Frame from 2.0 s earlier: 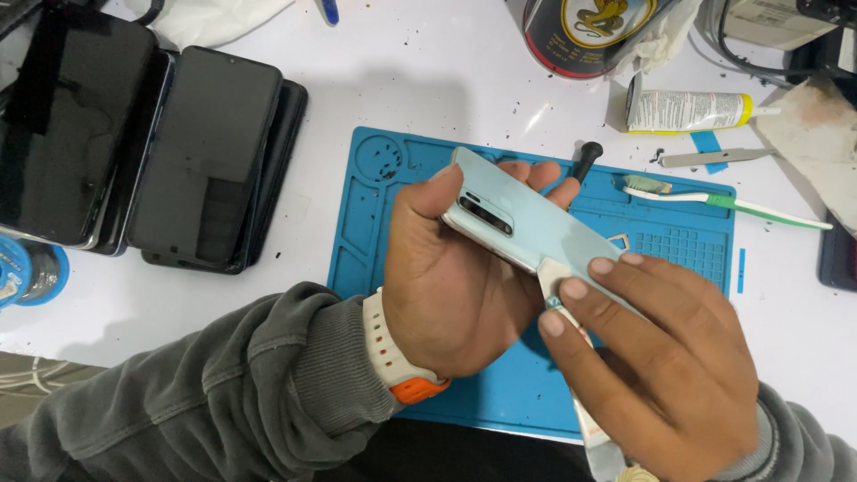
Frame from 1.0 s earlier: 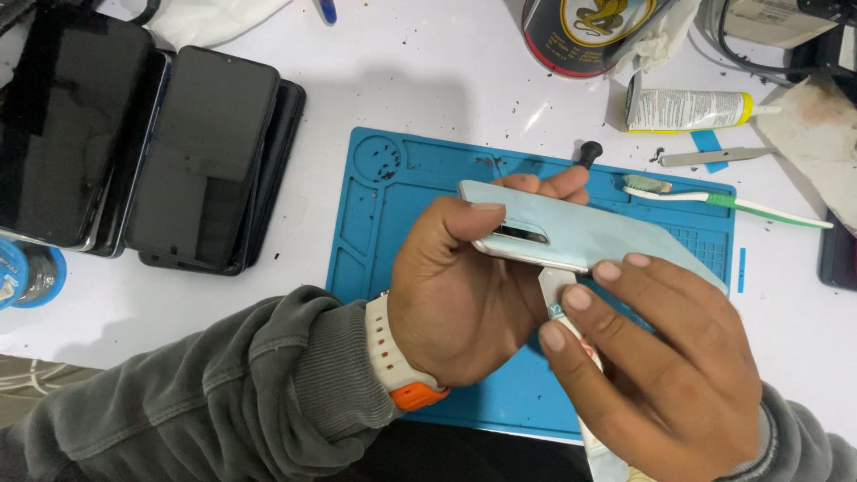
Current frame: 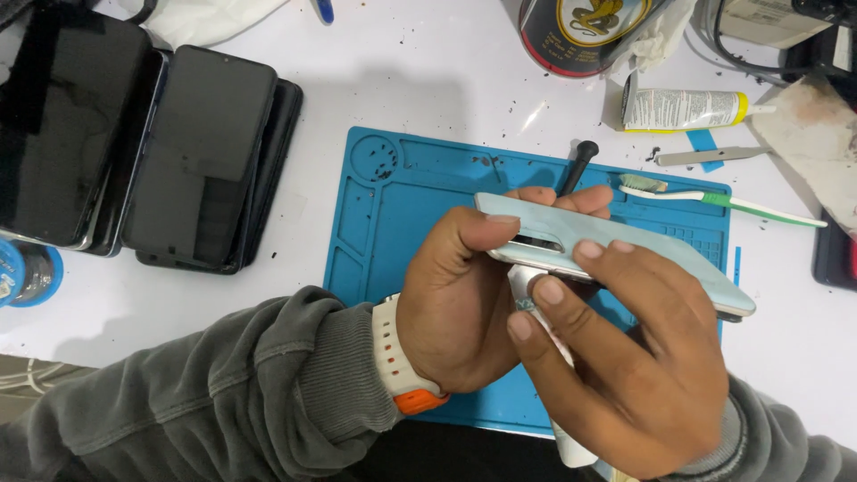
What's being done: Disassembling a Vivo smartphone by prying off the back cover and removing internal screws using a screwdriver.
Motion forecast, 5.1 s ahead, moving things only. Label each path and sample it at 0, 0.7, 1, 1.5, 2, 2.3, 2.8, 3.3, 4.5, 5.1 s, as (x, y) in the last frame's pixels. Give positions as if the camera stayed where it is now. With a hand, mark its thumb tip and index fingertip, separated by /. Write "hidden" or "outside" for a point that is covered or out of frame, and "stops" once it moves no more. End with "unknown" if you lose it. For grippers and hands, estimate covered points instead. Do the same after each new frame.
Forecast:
Vivo smartphone body: (573, 270) (565, 263) (558, 255) (562, 262) (549, 250) (556, 238) (618, 161) (566, 192) (570, 240) (536, 239)
light blue phone back cover: (609, 246) (599, 239) (585, 234) (568, 240) (556, 234) (567, 222) (632, 148) (579, 177) (646, 207) (718, 175)
flat metal Yaxun pry tool: (556, 345) (585, 377) (558, 370) (625, 309) (682, 256) (722, 261) (782, 219) (673, 257) (805, 292) hidden
left hand: (508, 220)/(546, 207) (517, 227)/(547, 207) (512, 201)/(541, 202) (487, 173)/(536, 177) (482, 156)/(545, 159) (460, 109)/(555, 130) (534, 188)/(545, 108) (544, 220)/(546, 123) (558, 246)/(559, 145) (536, 212)/(529, 166)
right hand: (532, 313)/(529, 325) (546, 326)/(547, 303) (531, 314)/(527, 298) (758, 308)/(741, 317) (596, 330)/(673, 260) (595, 319)/(691, 258) (618, 242)/(738, 233) (564, 267)/(672, 257) (638, 271)/(775, 265) (779, 201)/(751, 179)

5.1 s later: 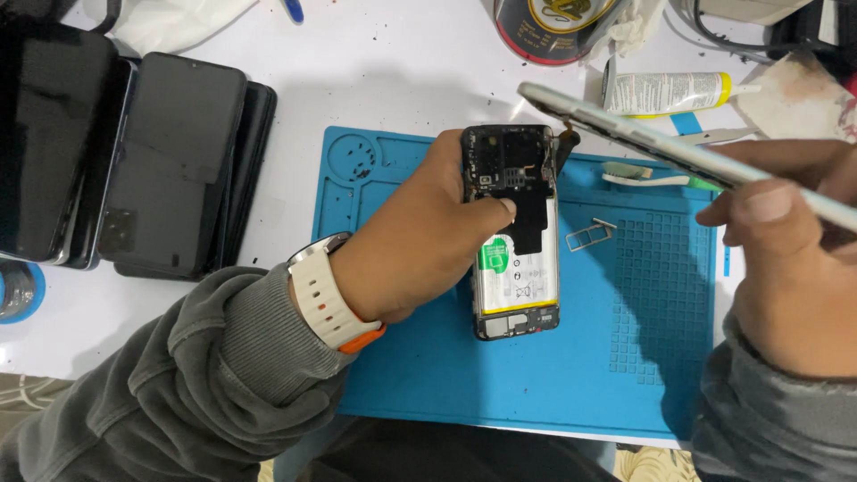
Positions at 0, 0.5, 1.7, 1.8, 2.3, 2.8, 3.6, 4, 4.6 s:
Vivo smartphone body: (513, 232) (510, 246) (538, 316) (540, 316) (529, 322) (522, 331) stops
light blue phone back cover: (696, 158) (692, 160) (693, 199) (691, 198) (687, 210) (676, 222) (588, 326) (616, 288) (581, 147)
flat metal Yaxun pry tool: hidden hidden hidden hidden hidden hidden (651, 155) (669, 186) (669, 186)
black and yellow screwdriver: (565, 145) (565, 145) (565, 145) (565, 145) (565, 145) (565, 145) (565, 145) (541, 196) hidden
left hand: (512, 204)/(506, 157) (509, 179)/(518, 157) (546, 250)/(540, 219) (548, 253)/(536, 208) (513, 241)/(528, 227) (488, 237)/(496, 237) (484, 265)/(465, 276) (501, 260)/(474, 278) (520, 220)/(540, 198)
right hand: (756, 182)/(732, 160) (740, 184)/(737, 153) (757, 215)/(754, 230) (741, 217)/(739, 190) (775, 214)/(775, 193) (713, 202)/(708, 216) (635, 172)/(671, 134) (579, 174)/(568, 155) (742, 188)/(748, 168)

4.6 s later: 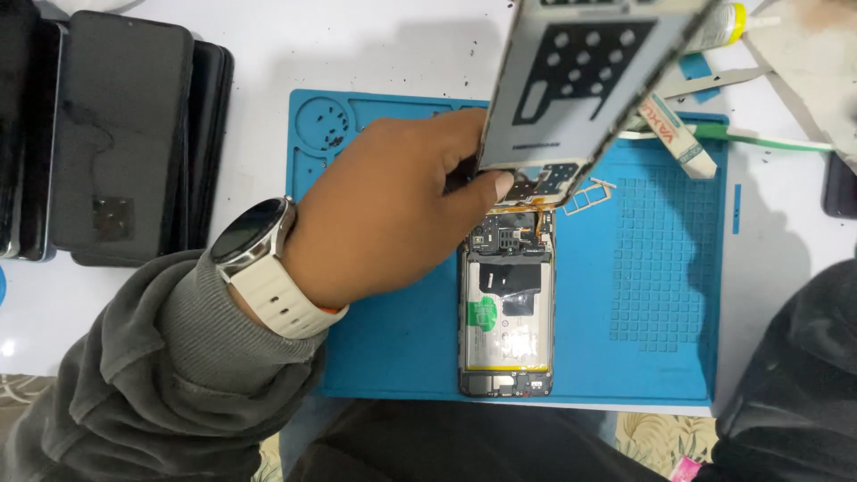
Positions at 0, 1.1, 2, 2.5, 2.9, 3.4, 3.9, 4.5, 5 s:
black and yellow screwdriver: hidden (644, 220) (629, 267) (620, 255) (615, 250) (643, 234) (636, 242) (658, 227) (703, 195)
left hand: (502, 177)/(525, 151) (507, 162)/(541, 121) (507, 160)/(531, 124) (508, 164)/(536, 125) stops
right hand: (753, 130)/(761, 106) (655, 251)/(690, 176) (632, 332)/(616, 300) (633, 313)/(626, 277) (641, 306)/(636, 257) (655, 255)/(656, 174) (639, 298)/(648, 217) (643, 273)/(616, 190) (689, 212)/(782, 45)

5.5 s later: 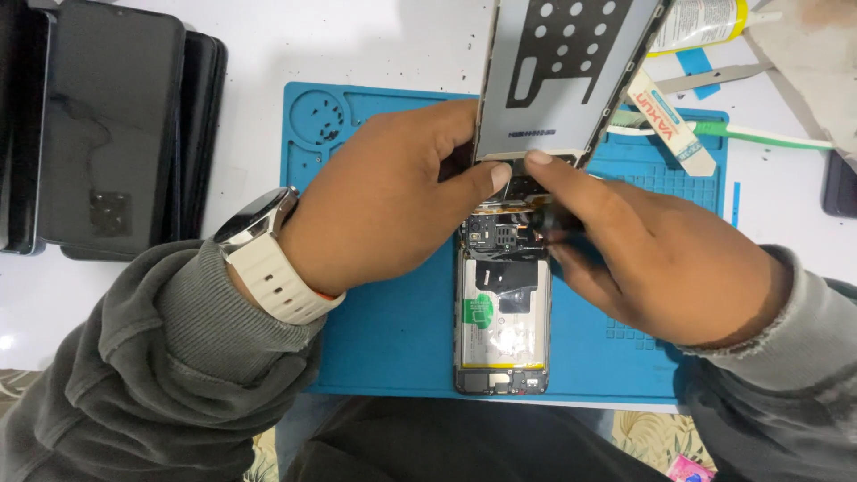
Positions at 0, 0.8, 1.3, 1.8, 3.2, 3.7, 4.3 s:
light blue phone back cover: (556, 79) (556, 79) (554, 79) (552, 79) (552, 78) (548, 79) (554, 115)
black and yellow screwdriver: (552, 218) (563, 215) (595, 192) (625, 193) (577, 239) (496, 288) (597, 206)
left hand: (503, 162)/(542, 121) (503, 163)/(535, 137) (501, 163)/(533, 133) (500, 162)/(533, 130) (503, 161)/(538, 135) (497, 163)/(517, 154) (499, 152)/(532, 92)
right hand: (562, 266)/(543, 165) (582, 251)/(555, 165) (612, 230)/(596, 133) (619, 243)/(612, 161) (570, 266)/(551, 200) (515, 292)/(487, 274) (598, 194)/(579, 195)

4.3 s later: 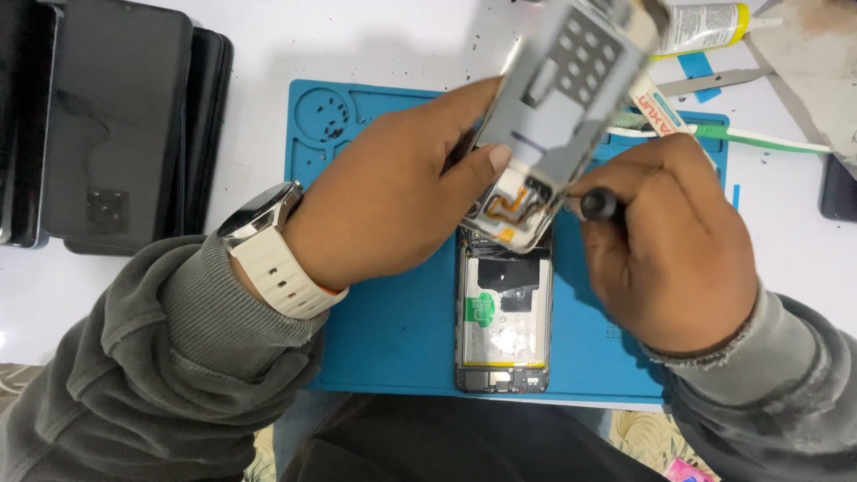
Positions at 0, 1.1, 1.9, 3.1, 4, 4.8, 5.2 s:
light blue phone back cover: (560, 114) (470, 112) (484, 111) stops
black and yellow screwdriver: (600, 205) (663, 163) (646, 176) (642, 156) (604, 197) (691, 169) (769, 142)
SIM card tray: (585, 196) (585, 196) (585, 179) (508, 139) stops
metal SIM ejector pin: (604, 181) (604, 181) hidden (561, 132) stops
left hand: (505, 150)/(537, 91) (428, 51)/(432, 56) (452, 88)/(454, 46) (451, 85)/(449, 51) (450, 86)/(448, 52) (456, 94)/(449, 56) (476, 106)/(474, 56)
right hand: (602, 193)/(583, 193) (641, 174)/(623, 152) (614, 192)/(623, 176) (605, 154)/(598, 119) (608, 206)/(603, 185) (664, 178)/(664, 171) (698, 138)/(699, 134)

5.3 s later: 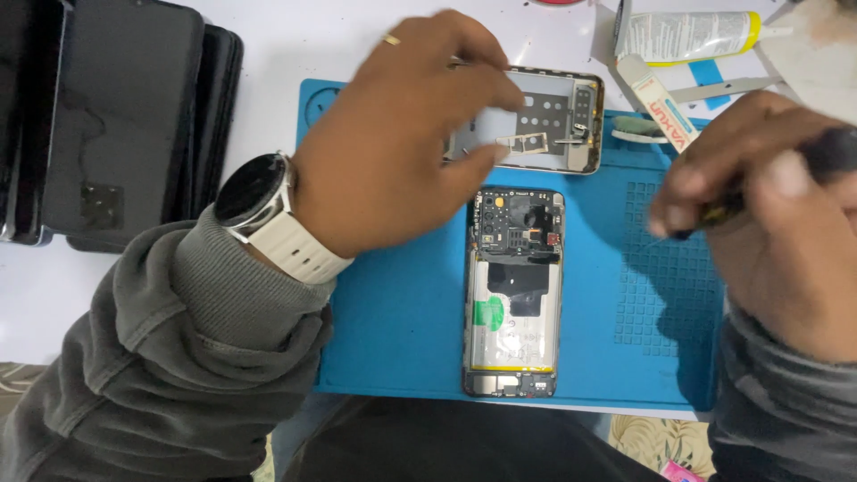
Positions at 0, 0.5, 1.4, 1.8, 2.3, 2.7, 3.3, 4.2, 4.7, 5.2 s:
black and yellow screwdriver: (757, 194) (659, 234) (649, 248) (624, 274) (597, 260) (585, 254) (570, 260) (577, 259) (568, 244) (561, 256)
left hand: (502, 143)/(510, 101) (501, 164)/(477, 171) (486, 174)/(486, 177) (482, 180)/(481, 190) (482, 184)/(482, 192) (482, 180)/(481, 193) (489, 184)/(487, 190) (484, 183)/(475, 192) (484, 177)/(483, 187) (487, 183)/(478, 192)
right hand: (761, 162)/(693, 172) (630, 245)/(657, 194) (616, 269)/(700, 193) (593, 313)/(650, 242) (577, 311)/(618, 235) (596, 303)/(605, 232) (571, 315)/(587, 254) (600, 300)/(604, 276) (576, 271)/(589, 231) (567, 298)/(584, 265)

